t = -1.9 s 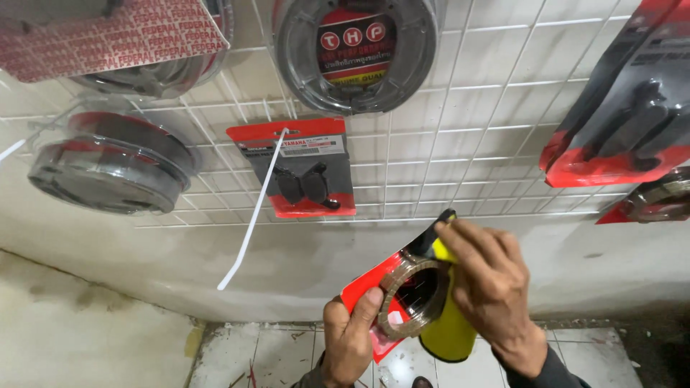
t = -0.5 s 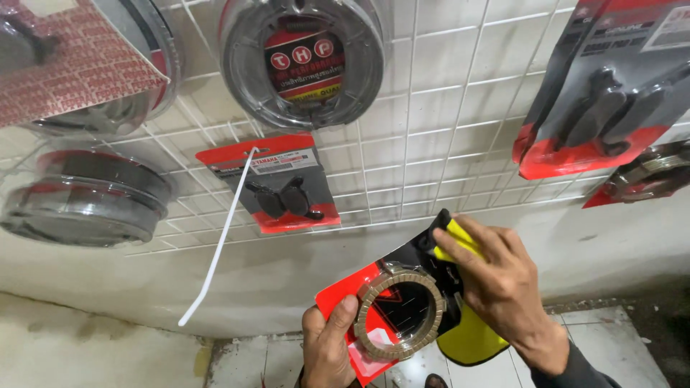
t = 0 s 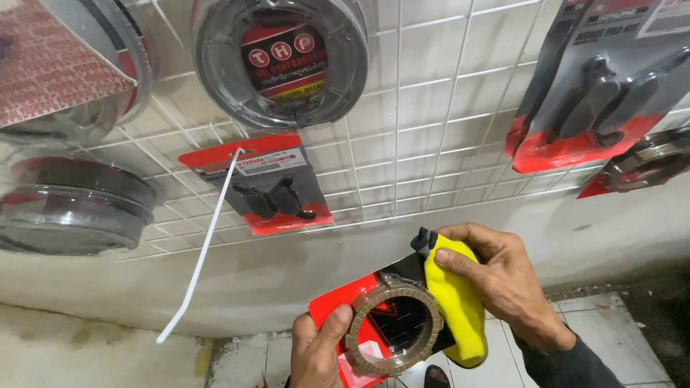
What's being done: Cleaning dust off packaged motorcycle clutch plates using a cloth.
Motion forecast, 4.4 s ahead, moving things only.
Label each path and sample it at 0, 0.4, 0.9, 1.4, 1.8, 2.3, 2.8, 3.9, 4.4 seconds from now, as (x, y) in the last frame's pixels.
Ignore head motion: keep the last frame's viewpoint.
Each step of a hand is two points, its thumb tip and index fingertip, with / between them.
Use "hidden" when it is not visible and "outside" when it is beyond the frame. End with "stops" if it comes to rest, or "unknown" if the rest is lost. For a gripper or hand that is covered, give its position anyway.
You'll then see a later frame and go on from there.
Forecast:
red and black clutch plate package: (388, 321) (386, 320) (391, 332) (373, 328) (403, 351) (395, 351) (381, 333) (368, 313) (366, 314)
yellow cleaning cloth: (457, 302) (463, 292) (395, 275) (459, 278) (370, 295) (403, 270) (427, 273) (437, 284) (448, 275)
left hand: (342, 315)/(359, 304) (334, 317)/(342, 315) (356, 310)/(371, 321) (336, 310)/(349, 319) (384, 321)/(400, 312) (370, 325)/(376, 341) (351, 299)/(375, 313) (326, 291)/(345, 298) (324, 289)/(343, 300)
right hand: (438, 260)/(431, 242) (471, 231)/(461, 221) (400, 281)/(391, 265) (454, 248)/(443, 236) (375, 297)/(356, 287) (389, 252)/(384, 244) (422, 285)/(420, 278) (424, 269)/(420, 258) (455, 257)/(452, 245)

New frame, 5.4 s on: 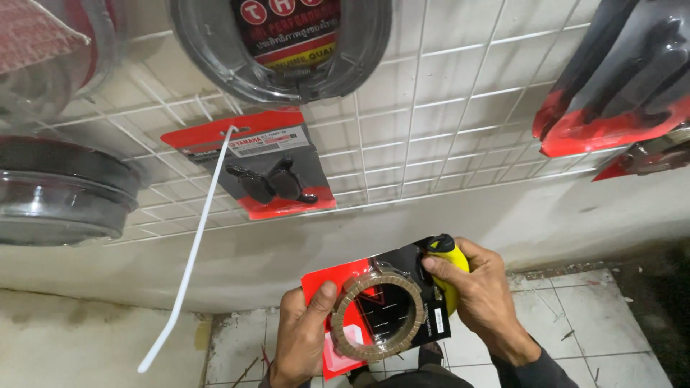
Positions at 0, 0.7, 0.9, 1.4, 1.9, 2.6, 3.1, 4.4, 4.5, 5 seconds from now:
red and black clutch plate package: (375, 307) (369, 283) (360, 283) (359, 266) (356, 271) (372, 299) (373, 307) (376, 306) (379, 308) (370, 299)
yellow cleaning cloth: (451, 269) (466, 255) (451, 240) (454, 325) (424, 321) (443, 298) (451, 321) (459, 301) (448, 275) (439, 298)
left hand: (332, 289)/(352, 301) (313, 272)/(338, 268) (301, 280)/(330, 272) (296, 277)/(320, 271) (292, 277)/(315, 285) (319, 293)/(343, 293) (320, 291)/(345, 300) (324, 284)/(345, 283) (332, 286)/(355, 292) (311, 286)/(326, 317)
right hand: (428, 266)/(429, 259) (449, 257)/(452, 232) (421, 266)/(413, 244) (455, 284)/(468, 261) (418, 285)/(414, 266) (429, 266)/(412, 248) (440, 278)/(420, 255) (439, 278)/(415, 262) (436, 271)/(410, 252) (431, 255)/(423, 255)

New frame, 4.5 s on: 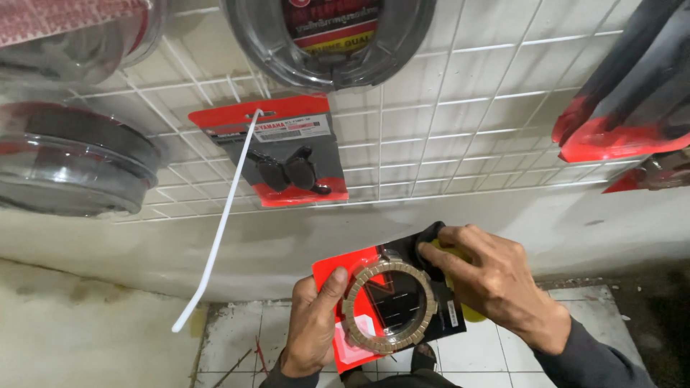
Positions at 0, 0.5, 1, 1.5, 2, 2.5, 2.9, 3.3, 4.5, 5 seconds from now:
red and black clutch plate package: (387, 299) (378, 290) (373, 267) (372, 245) (378, 245) (390, 263) (380, 287) (359, 268) (374, 268) (370, 265)
yellow cleaning cloth: (457, 269) (445, 293) (474, 285) (422, 347) (413, 356) (419, 345) (453, 331) (430, 298) (434, 346) (427, 342)
left hand: (342, 275)/(363, 283) (321, 274)/(334, 305) (311, 263)/(332, 279) (310, 264)/(335, 261) (315, 270)/(341, 257) (329, 307)/(351, 273) (354, 300)/(367, 268) (356, 291)/(357, 261) (360, 287)/(372, 284) (359, 285)/(364, 282)
right hand: (445, 266)/(422, 245) (440, 250)/(431, 251) (470, 260)/(480, 240) (426, 306)/(427, 288) (418, 312)/(409, 295) (435, 310)/(414, 298) (447, 309)/(433, 308) (433, 294)/(423, 268) (448, 296)/(443, 274) (435, 310)/(423, 290)

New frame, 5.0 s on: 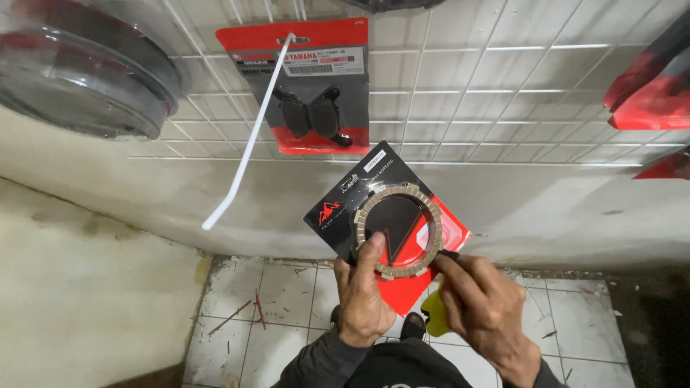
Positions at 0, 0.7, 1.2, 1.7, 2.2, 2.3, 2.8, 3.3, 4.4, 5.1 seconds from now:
red and black clutch plate package: (388, 227) (396, 234) (419, 242) (418, 235) (427, 238) (426, 238) (428, 231) stops
yellow cleaning cloth: (436, 308) (443, 316) (457, 326) (456, 304) (457, 300) (454, 301) (453, 300) (457, 288) (442, 293) (459, 291)
left hand: (374, 246)/(379, 244) (378, 250)/(388, 235) (419, 259)/(428, 271) (412, 247)/(421, 255) (414, 253)/(412, 265) (411, 252)/(417, 261) (412, 245)/(424, 249) (410, 245)/(420, 250) (414, 239)/(416, 259) (416, 245)/(414, 264)
right hand: (448, 279)/(439, 257) (456, 294)/(445, 270) (453, 255)/(453, 231) (443, 241)/(434, 219) (443, 253)/(422, 229) (437, 255)/(419, 223) (445, 256)/(445, 238) (456, 254)/(442, 234) (437, 266)/(422, 247) (450, 237)/(452, 204)

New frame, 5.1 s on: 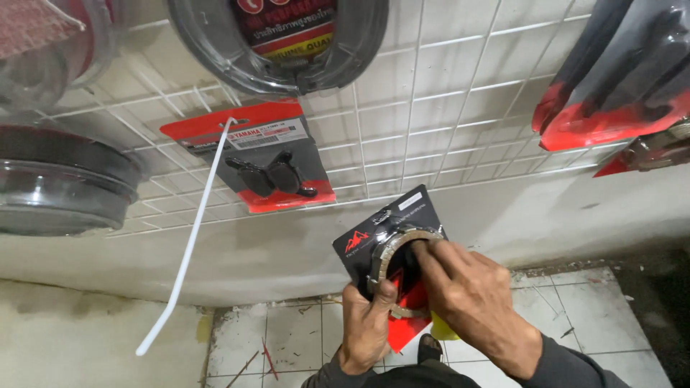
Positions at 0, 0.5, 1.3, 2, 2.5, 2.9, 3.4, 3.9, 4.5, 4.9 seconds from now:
red and black clutch plate package: (401, 266) (408, 266) (409, 263) (395, 263) (403, 275) (393, 276) (374, 264) (378, 249) (389, 264) (351, 277)
yellow cleaning cloth: (441, 323) (425, 326) (426, 321) (458, 311) (434, 303) (469, 288) (454, 312) (441, 323) (442, 276) (438, 256)
left hand: (391, 283)/(396, 300) (398, 284)/(406, 293) (398, 279)/(411, 286) (397, 278)/(401, 260) (400, 297)/(407, 303) (382, 294)/(395, 279) (369, 281)/(374, 259) (370, 261)/(373, 253) (391, 282)/(393, 256) (343, 295)/(351, 265)
right hand: (425, 268)/(419, 237) (415, 289)/(406, 275) (408, 292)/(396, 280) (460, 260)/(447, 248) (401, 284)/(389, 252) (455, 237)/(441, 220) (445, 281)/(441, 262) (465, 308)/(447, 280) (450, 264)/(428, 230) (439, 209)/(410, 182)

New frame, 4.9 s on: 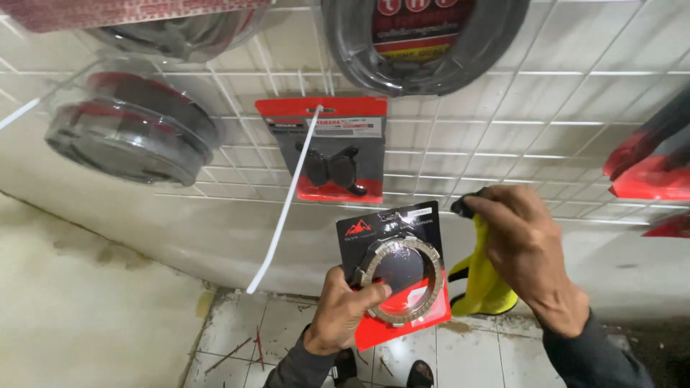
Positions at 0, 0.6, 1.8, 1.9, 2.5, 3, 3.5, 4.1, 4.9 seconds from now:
red and black clutch plate package: (395, 276) (350, 258) (320, 343) (311, 359) (318, 333) (306, 320) (269, 260) (213, 254) (176, 276)
yellow cleaning cloth: (482, 275) (449, 316) (349, 321) (351, 327) (372, 290) (372, 279) (350, 298) (297, 305) (228, 332)
left hand: (384, 291)/(396, 265) (341, 274)/(345, 262) (319, 322)/(317, 298) (314, 332)/(299, 331) (314, 354)/(313, 351) (301, 348)/(302, 317) (265, 276)/(270, 262) (205, 274)/(213, 251) (165, 298)/(184, 273)
right hand: (489, 231)/(468, 198) (466, 266)/(465, 245) (298, 315)/(271, 303) (302, 311)/(274, 302) (350, 259)/(347, 250) (372, 260)/(354, 254) (349, 286)/(328, 275) (297, 254)/(296, 244) (221, 284)/(203, 280)

